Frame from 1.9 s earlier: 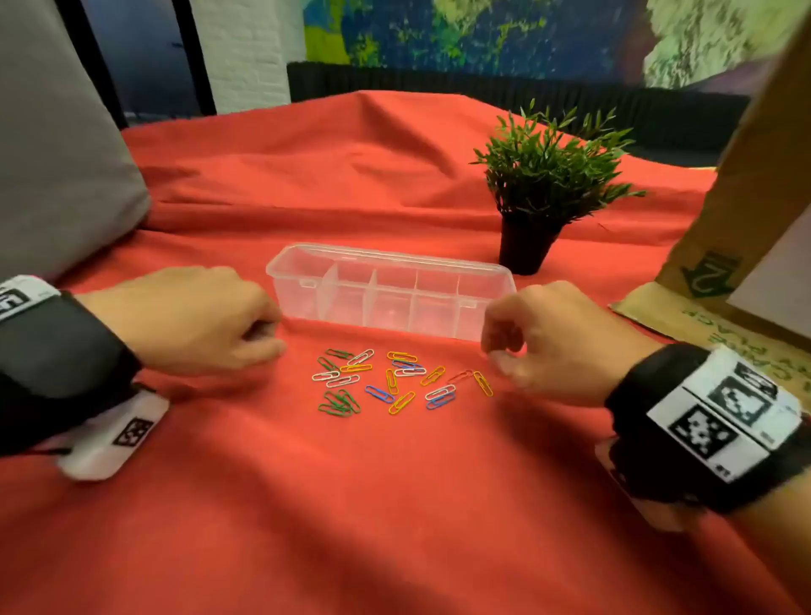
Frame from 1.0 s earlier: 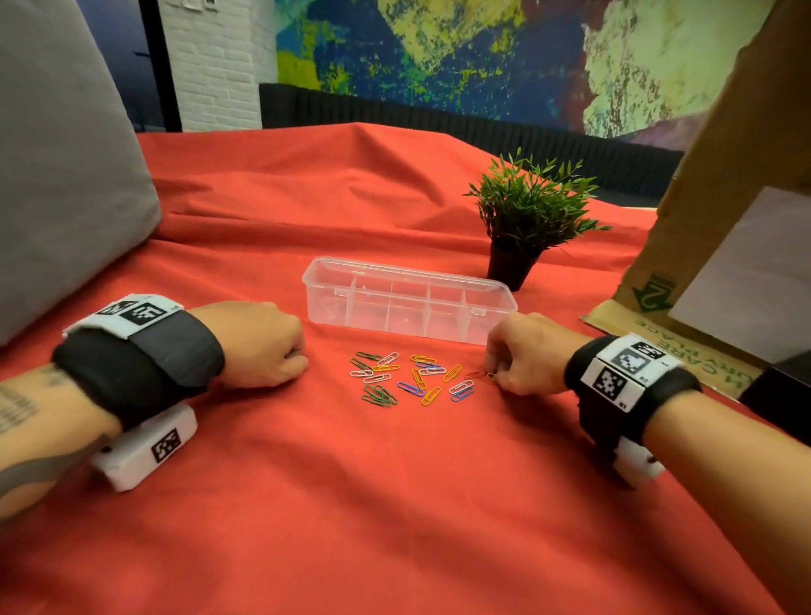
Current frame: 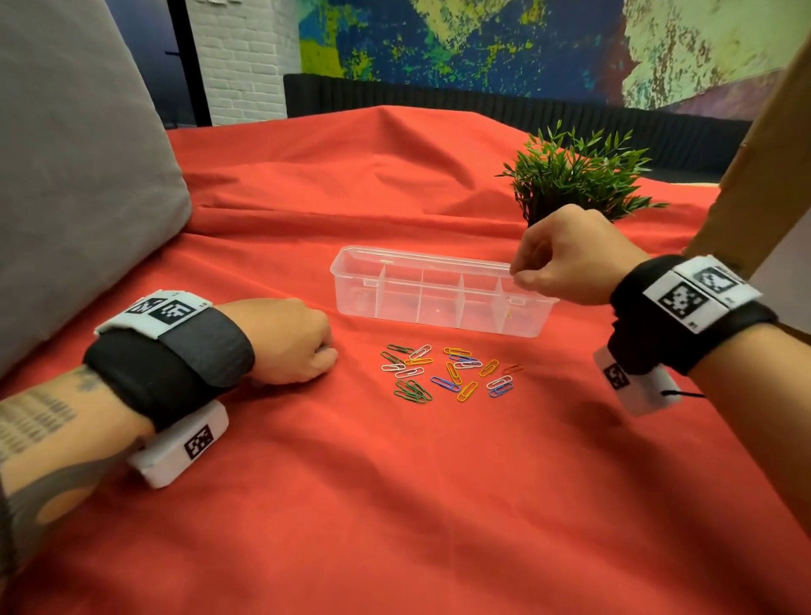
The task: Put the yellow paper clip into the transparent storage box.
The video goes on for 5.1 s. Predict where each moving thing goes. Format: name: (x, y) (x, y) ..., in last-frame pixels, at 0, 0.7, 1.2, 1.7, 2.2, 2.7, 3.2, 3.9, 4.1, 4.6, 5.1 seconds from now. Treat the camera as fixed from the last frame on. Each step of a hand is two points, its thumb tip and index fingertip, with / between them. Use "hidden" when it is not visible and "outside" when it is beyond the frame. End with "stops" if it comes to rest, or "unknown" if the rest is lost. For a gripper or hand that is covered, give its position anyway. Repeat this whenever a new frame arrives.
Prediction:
yellow paper clip: (489, 368) (486, 362) (505, 317) (521, 277) hidden hidden hidden hidden hidden hidden hidden
yellow paper clip: (457, 353) (457, 353) (457, 353) (457, 353) (457, 353) (452, 350) (451, 349) (451, 349) (464, 336) (494, 305) (523, 276)
blue paper clip: (464, 360) (464, 360) (464, 360) (464, 360) (464, 360) hidden hidden (471, 378) (471, 378) (471, 389) (471, 389)
right hand: (524, 276)/(516, 278) (507, 357)/(487, 368) (527, 264)/(521, 264) (524, 278)/(515, 278) (476, 313)/(469, 322) (464, 356)/(444, 354) (449, 346)/(455, 347) (469, 364)/(457, 363) (471, 359)/(459, 362) (491, 316)/(489, 318) (530, 267)/(521, 273)

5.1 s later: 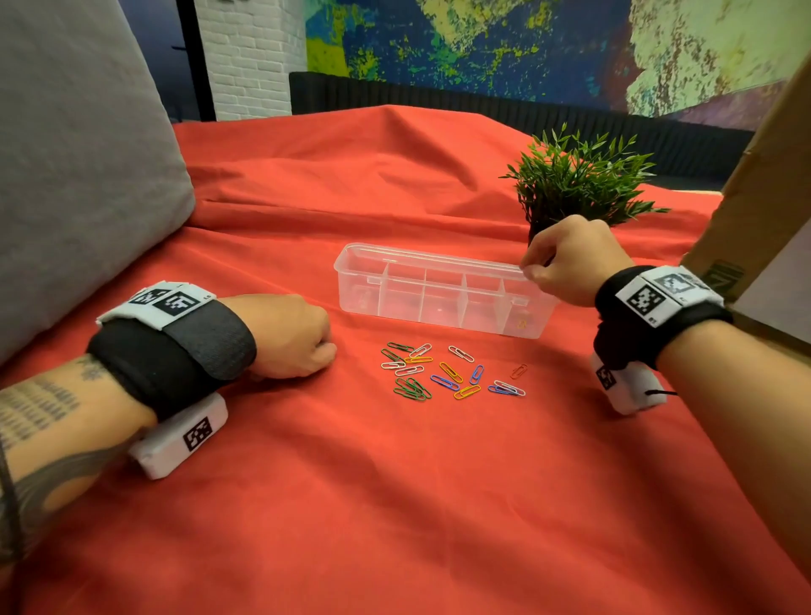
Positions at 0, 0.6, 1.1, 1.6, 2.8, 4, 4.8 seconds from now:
yellow paper clip: (466, 392) (466, 392) (466, 392) (466, 392) (466, 392) (519, 273) hidden
yellow paper clip: (419, 360) (419, 360) (435, 372) (431, 368) stops
right hand: (532, 268)/(523, 273) (450, 384)/(425, 366) (464, 371)/(448, 373) (463, 359)/(455, 369) (490, 296)/(488, 304) (523, 263)/(517, 270) (438, 360)/(422, 365)

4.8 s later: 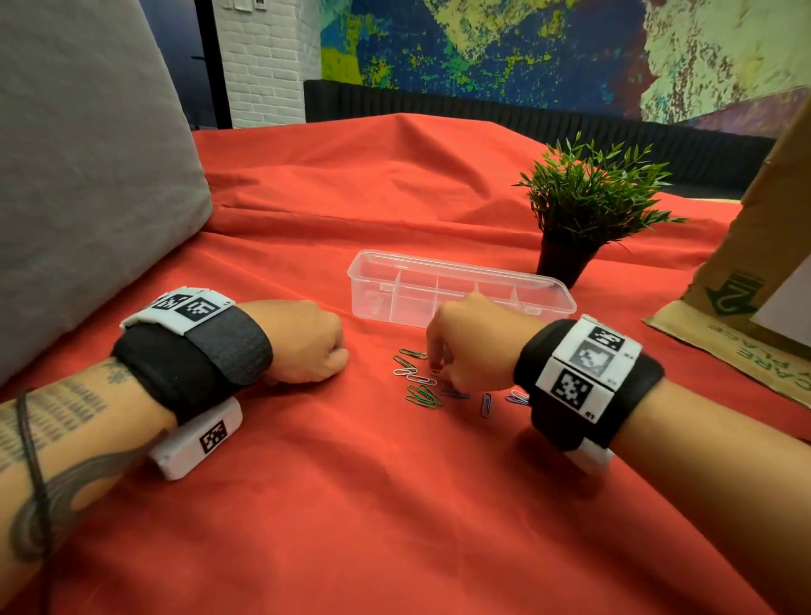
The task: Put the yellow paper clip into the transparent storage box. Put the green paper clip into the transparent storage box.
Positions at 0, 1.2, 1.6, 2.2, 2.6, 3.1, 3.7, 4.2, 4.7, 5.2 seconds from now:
yellow paper clip: (440, 377) (533, 329) hidden hidden hidden hidden hidden hidden hidden hidden
green paper clip: (431, 397) (431, 397) (420, 392) (403, 385) (456, 332) (510, 277) (498, 298) (487, 318) stops
green paper clip: (421, 396) (421, 396) (421, 396) (421, 396) (421, 396) (421, 396) (421, 396) (411, 386) (462, 329) (501, 284)
right hand: (453, 366)/(436, 371) (533, 267)/(515, 264) (414, 401)/(400, 389) (416, 380)/(409, 383) (455, 351)/(446, 348) (524, 268)/(501, 272) (462, 302)/(452, 309) (427, 392)/(393, 388) (449, 347)/(430, 354) (507, 266)/(496, 269)

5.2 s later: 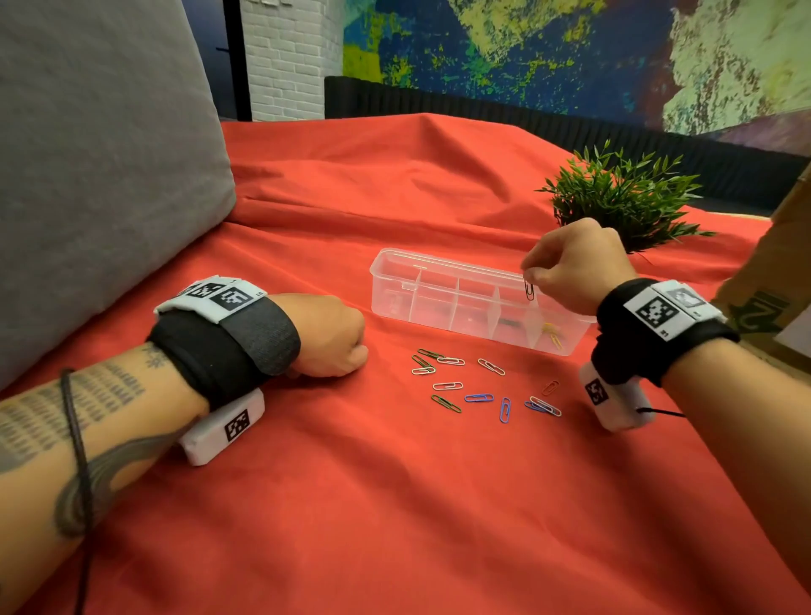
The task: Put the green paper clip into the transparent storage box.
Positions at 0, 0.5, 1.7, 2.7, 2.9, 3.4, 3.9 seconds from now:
green paper clip: (431, 354) (431, 354) (493, 321) hidden hidden hidden hidden
green paper clip: (423, 363) (423, 363) (423, 363) (423, 363) (423, 363) (435, 388) (507, 266)
right hand: (532, 271)/(521, 274) (476, 298)/(466, 304) (479, 317)/(473, 309) (503, 301)/(500, 305) (460, 362)/(443, 361) (459, 382)/(438, 388) (517, 275)/(515, 279)

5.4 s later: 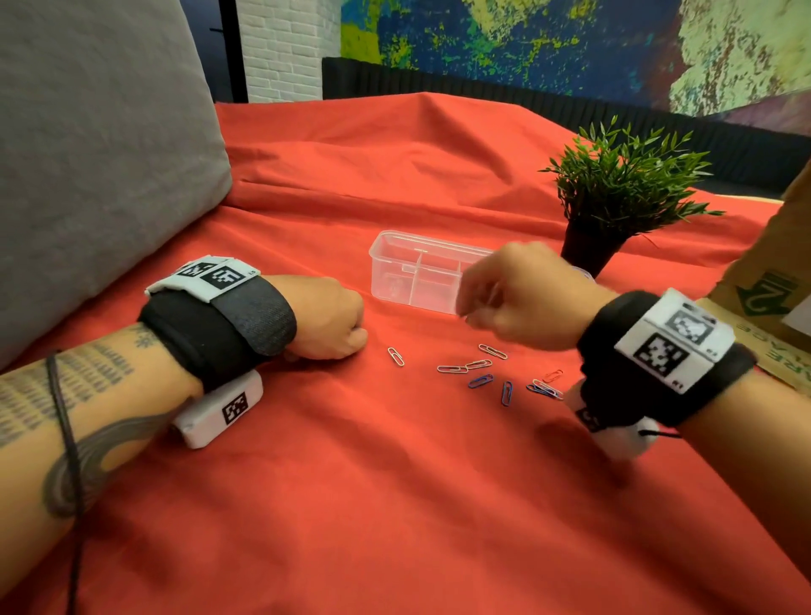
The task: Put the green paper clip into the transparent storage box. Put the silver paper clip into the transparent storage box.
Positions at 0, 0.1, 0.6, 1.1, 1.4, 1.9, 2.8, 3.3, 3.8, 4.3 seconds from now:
green paper clip: (464, 317) (495, 268) (514, 307) hidden hidden hidden hidden hidden hidden hidden
silver paper clip: (395, 356) (395, 356) (395, 356) (397, 355) hidden hidden hidden hidden hidden (465, 296)
silver paper clip: (492, 351) (492, 351) (492, 351) (492, 351) (492, 351) (492, 351) (492, 351) (493, 333) (495, 314) hidden
right hand: (479, 318)/(463, 322) (502, 271)/(490, 272) (526, 251)/(506, 256) (408, 353)/(394, 355) (409, 357)/(397, 361) (471, 256)/(453, 258) (481, 331)/(479, 326) (477, 356)/(461, 360) (501, 304)/(487, 303) (493, 237)/(476, 242)

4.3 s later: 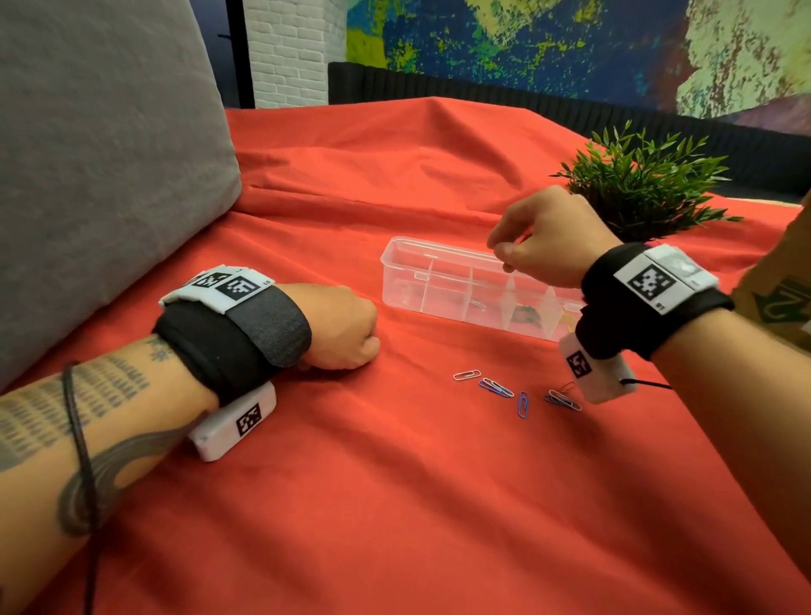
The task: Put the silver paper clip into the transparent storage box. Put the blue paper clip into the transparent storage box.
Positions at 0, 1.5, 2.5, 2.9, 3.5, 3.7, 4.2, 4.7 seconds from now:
silver paper clip: (468, 374) (498, 267) (487, 306) hidden hidden hidden hidden hidden
silver paper clip: (497, 385) (497, 385) (505, 394) (507, 388) (518, 270) (494, 262) (476, 312) (476, 312)
right hand: (507, 245)/(489, 249) (510, 268)/(496, 270) (521, 389)/(490, 391) (517, 392)/(497, 393) (517, 258)/(510, 263) (505, 253)/(490, 254) (555, 369)/(546, 367) (561, 397)/(541, 401)

